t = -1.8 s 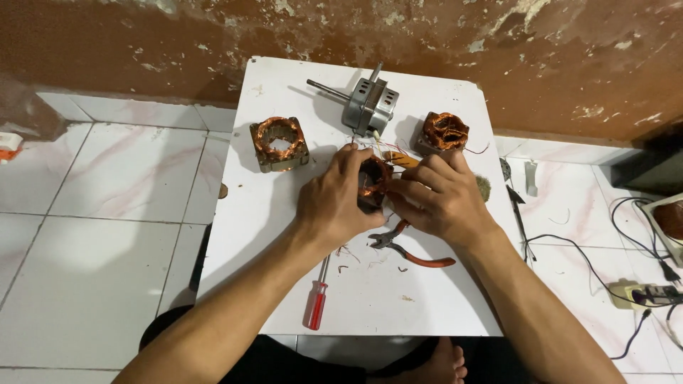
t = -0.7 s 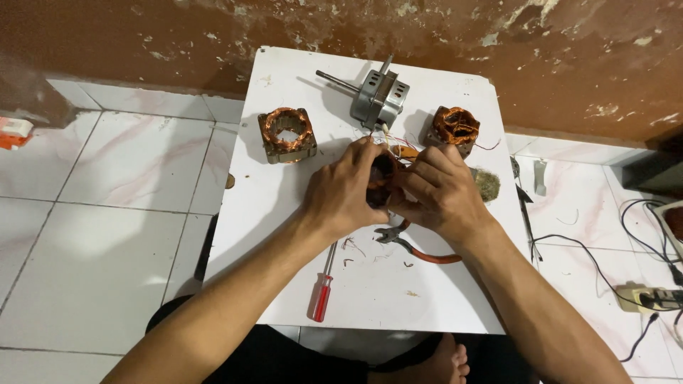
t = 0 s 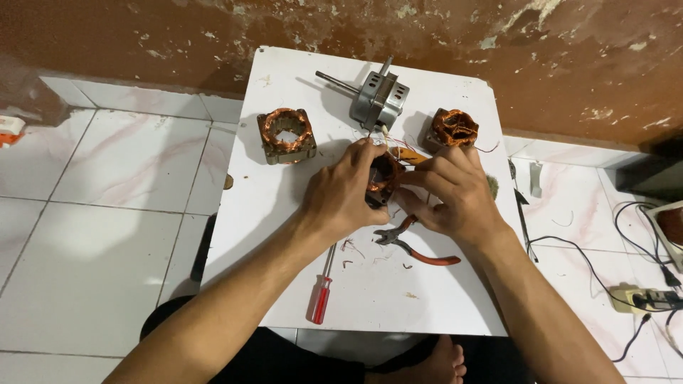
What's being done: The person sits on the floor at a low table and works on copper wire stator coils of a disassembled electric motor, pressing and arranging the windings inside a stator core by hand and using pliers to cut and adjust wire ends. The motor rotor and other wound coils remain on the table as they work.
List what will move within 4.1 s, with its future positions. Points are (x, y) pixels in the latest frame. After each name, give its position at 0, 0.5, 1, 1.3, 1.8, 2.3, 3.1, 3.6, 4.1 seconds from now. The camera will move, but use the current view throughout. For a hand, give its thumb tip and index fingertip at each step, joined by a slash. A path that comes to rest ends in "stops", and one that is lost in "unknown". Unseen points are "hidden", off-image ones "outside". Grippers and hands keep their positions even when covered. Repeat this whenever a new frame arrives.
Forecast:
right hand: (398, 184)/(401, 179) (408, 174)/(410, 173) (419, 165)/(421, 167) (416, 170)/(416, 165) (407, 165)/(416, 166) (401, 156)/(421, 158) (405, 170)/(414, 164) (405, 159)/(416, 161) (405, 161)/(419, 167)

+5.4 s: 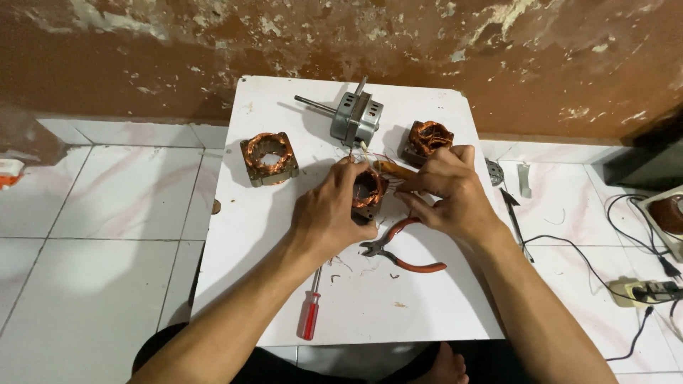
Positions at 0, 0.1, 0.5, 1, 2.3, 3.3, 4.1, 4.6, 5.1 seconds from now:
stator core with copper windings: (365, 195) (365, 196) (364, 196) (365, 195) (373, 184) stops
left hand: (371, 222)/(361, 169) (368, 222)/(362, 170) (369, 221)/(362, 170) (372, 222)/(362, 170) (392, 212)/(390, 176) (397, 214)/(391, 168) (398, 214)/(396, 169) (397, 217)/(393, 173) (398, 217)/(392, 173)
right hand: (396, 192)/(405, 192) (394, 194)/(405, 195) (393, 184)/(396, 185) (395, 176)/(412, 182) (410, 181)/(410, 179) (403, 173)/(414, 186) (415, 179)/(405, 172) (411, 189)/(404, 183) (409, 191)/(399, 177)

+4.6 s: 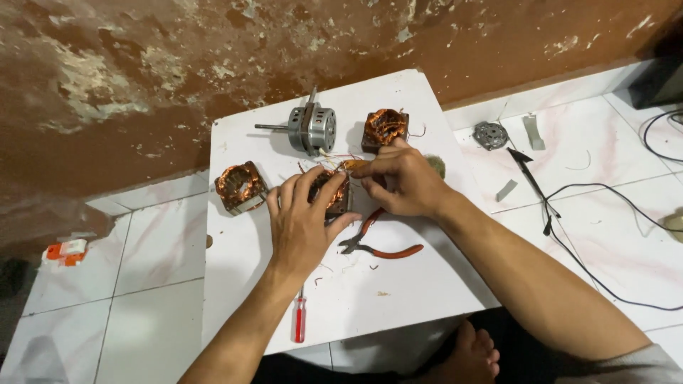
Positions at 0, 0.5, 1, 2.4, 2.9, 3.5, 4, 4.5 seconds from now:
left hand: (361, 215)/(344, 176) (361, 214)/(343, 176) (361, 213)/(343, 176) (344, 179)/(342, 179) (341, 184)/(341, 182) (344, 188)/(345, 186) (348, 185)/(344, 185) (345, 180)/(342, 182)
right hand: (366, 185)/(359, 181) (364, 187)/(351, 177) (364, 192)/(350, 184) (363, 192)/(364, 187) (363, 184)/(365, 183) (362, 191)/(360, 186) (359, 197)/(361, 191) (361, 201)/(362, 194)

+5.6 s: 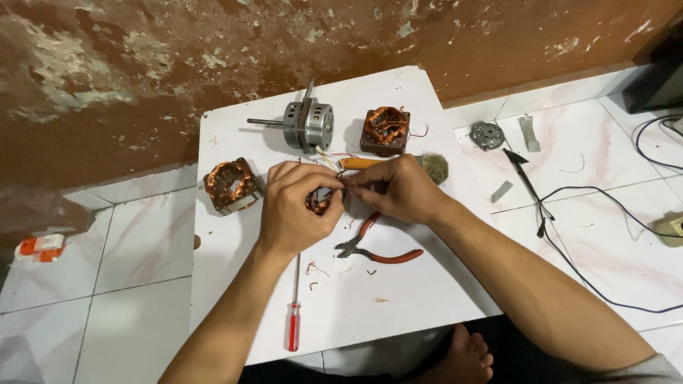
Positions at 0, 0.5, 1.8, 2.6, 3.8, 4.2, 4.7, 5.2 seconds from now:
right hand: (359, 196)/(351, 187) (359, 195)/(353, 189) (363, 195)/(370, 191) (364, 176)/(359, 174) (362, 178)/(365, 178) (363, 192)/(362, 189) (364, 194)/(356, 190) (362, 193)/(355, 191)

